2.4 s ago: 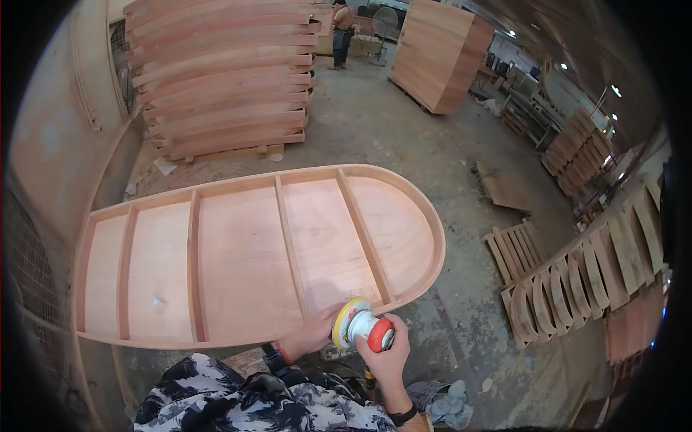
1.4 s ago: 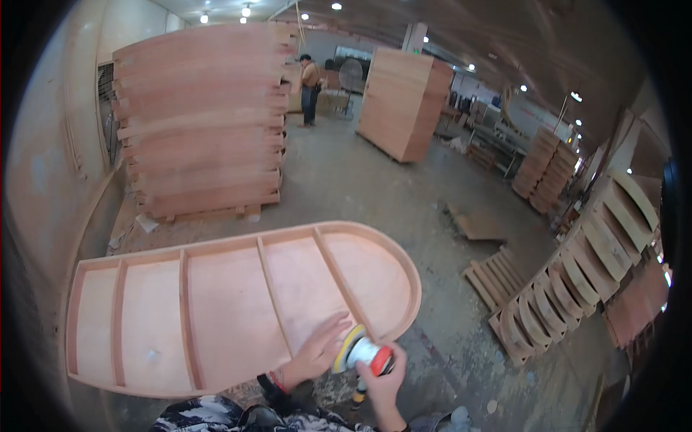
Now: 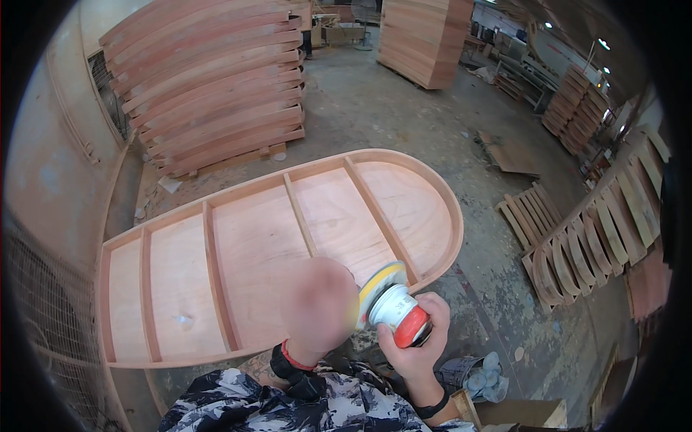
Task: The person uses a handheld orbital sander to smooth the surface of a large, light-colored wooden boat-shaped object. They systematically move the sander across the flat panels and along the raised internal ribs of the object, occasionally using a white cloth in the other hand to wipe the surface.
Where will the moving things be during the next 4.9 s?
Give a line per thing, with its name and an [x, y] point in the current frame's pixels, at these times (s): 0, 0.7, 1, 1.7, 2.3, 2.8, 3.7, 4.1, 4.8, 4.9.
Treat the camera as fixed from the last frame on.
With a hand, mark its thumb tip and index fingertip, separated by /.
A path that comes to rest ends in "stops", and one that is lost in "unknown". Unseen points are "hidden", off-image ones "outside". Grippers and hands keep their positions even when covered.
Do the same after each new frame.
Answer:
orbital sander with red top and yellow pad: [393, 306] [391, 304] [387, 302] [377, 301] [350, 293] [305, 283] [277, 290] [293, 289] [315, 302] [320, 301]
left hand: [307, 278]/[329, 275] [297, 277]/[317, 276] [297, 278]/[319, 280] [293, 283]/[316, 287] [263, 263]/[277, 275] [237, 253]/[251, 261] [197, 277]/[209, 274] [207, 288]/[224, 287] [224, 294]/[247, 293] [221, 294]/[244, 293]
right hand: [382, 327]/[420, 301] [383, 323]/[418, 298] [380, 324]/[415, 298] [370, 322]/[401, 297] [347, 317]/[374, 285] [306, 306]/[322, 273] [282, 310]/[293, 275] [297, 310]/[313, 271] [320, 325]/[337, 284] [323, 324]/[341, 284]

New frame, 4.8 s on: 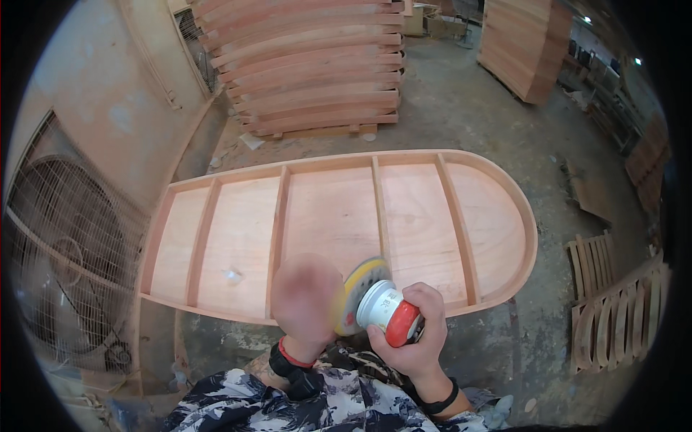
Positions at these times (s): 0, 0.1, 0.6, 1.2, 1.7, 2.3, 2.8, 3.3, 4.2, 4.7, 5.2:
orbital sander with red top and yellow pad: [378, 303] [384, 304] [391, 302] [406, 292] [392, 292] [331, 294] [270, 277] [266, 293] [277, 260] [285, 207] [283, 179]
small white plastic glue bottle: [234, 276] [234, 276] [234, 276] [234, 276] [234, 276] [234, 276] [238, 277] [238, 279] [211, 288] stops
left hand: [285, 268]/[310, 275] [282, 268]/[307, 274] [287, 268]/[312, 278] [306, 261]/[331, 271] [298, 267]/[322, 273] [244, 295]/[245, 292] [246, 285]/[245, 276] [245, 288]/[247, 285] [219, 298]/[216, 294] stops
right hand: [374, 328]/[408, 293] [378, 327]/[412, 294] [385, 325]/[418, 290] [397, 315]/[433, 284] [386, 313]/[417, 281] [330, 303]/[345, 276] [269, 284]/[277, 263] [263, 301]/[273, 284] [277, 267]/[280, 248] [282, 206]/[290, 192] [278, 176]/[287, 165]

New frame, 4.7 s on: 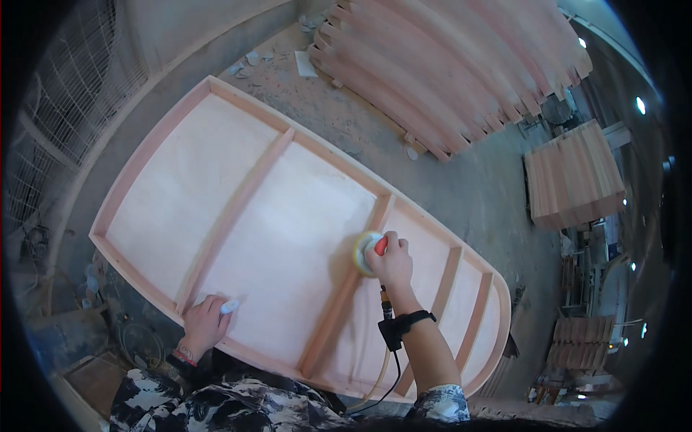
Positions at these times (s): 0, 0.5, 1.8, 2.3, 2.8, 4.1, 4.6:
orbital sander with red top and yellow pad: [371, 252] [381, 208] [350, 286] [380, 231] [374, 228] [316, 356] [362, 283]
small white plastic glue bottle: [229, 307] [224, 305] [199, 293] [198, 298] [198, 295] [210, 303] [206, 301]
left hand: [228, 314]/[224, 305] [224, 313]/[221, 302] [205, 302]/[201, 289] [197, 306]/[196, 291] [197, 304]/[197, 290] [211, 309]/[208, 302] [208, 307]/[203, 296]
right hand: [371, 250]/[385, 236] [381, 203]/[394, 193] [346, 291]/[362, 273] [378, 230]/[393, 218] [373, 226]/[388, 212] [315, 361]/[331, 348] [368, 279]/[378, 273]

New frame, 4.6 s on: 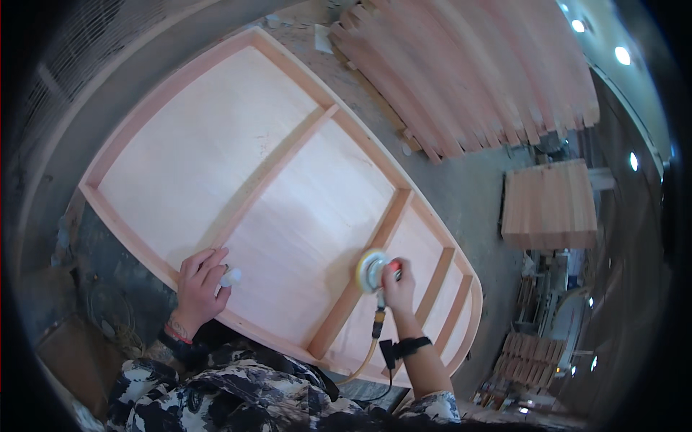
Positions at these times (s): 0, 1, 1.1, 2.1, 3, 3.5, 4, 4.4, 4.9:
orbital sander with red top and yellow pad: [377, 270] [335, 317] [331, 324] [402, 204] [332, 338] [372, 276] [408, 207] [371, 273] [341, 349]
small white plastic glue bottle: [230, 279] [238, 272] [238, 274] [227, 276] [235, 272] [224, 274] [215, 274] [223, 273] [229, 275]
right hand: [386, 267]/[392, 263] [339, 325]/[329, 306] [335, 335]/[325, 316] [396, 201]/[396, 189] [330, 356]/[320, 337] [366, 287]/[368, 267] [404, 202]/[408, 188] [368, 284]/[367, 261] [338, 370]/[331, 352]

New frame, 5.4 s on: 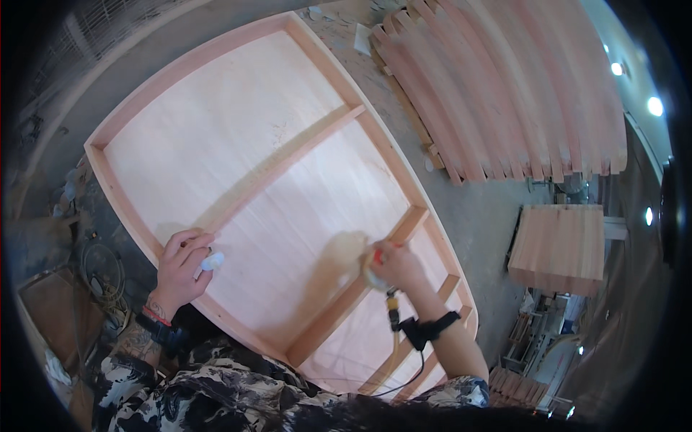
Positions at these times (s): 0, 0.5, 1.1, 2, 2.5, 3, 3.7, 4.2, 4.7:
orbital sander with red top and yellow pad: [377, 266] [418, 223] [393, 264] [347, 309] [316, 345] [328, 333] [390, 255] [325, 345] [386, 271]
small white plastic glue bottle: [212, 261] [210, 262] [214, 263] [219, 261] [226, 262] stops
right hand: [370, 263]/[377, 249] [415, 219]/[420, 207] [392, 273]/[398, 253] [339, 322]/[340, 301] [304, 350]/[305, 342] [309, 333]/[313, 326] [379, 245]/[382, 241] [318, 347]/[314, 335] [383, 264]/[386, 254]

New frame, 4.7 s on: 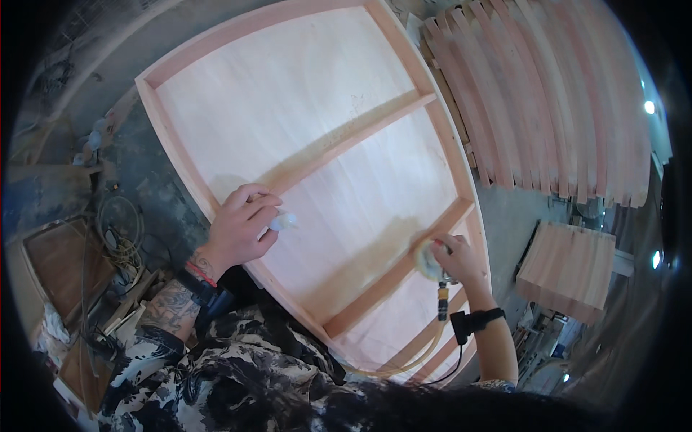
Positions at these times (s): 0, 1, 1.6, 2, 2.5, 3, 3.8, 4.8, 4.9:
orbital sander with red top and yellow pad: [434, 256] [430, 254] [389, 303] [396, 294] [433, 247] [364, 319] [432, 255] [467, 225] [458, 230]
small white plastic glue bottle: [283, 221] [270, 215] [273, 219] [274, 221] [274, 221] [290, 224] [280, 221] [265, 223] [263, 225]
left hand: [270, 224]/[274, 215] [265, 222]/[272, 207] [266, 226]/[270, 215] [268, 229]/[274, 216] [266, 226]/[270, 214] [279, 228]/[281, 218] [269, 227]/[272, 217] [257, 230]/[260, 218] [255, 230]/[258, 218]
right hand: [433, 249]/[434, 239] [423, 260]/[425, 248] [377, 314]/[380, 300] [384, 292]/[383, 282] [423, 234]/[424, 229] [343, 318]/[343, 310] [427, 245]/[427, 242] [468, 215]/[468, 211] [458, 222]/[459, 216]

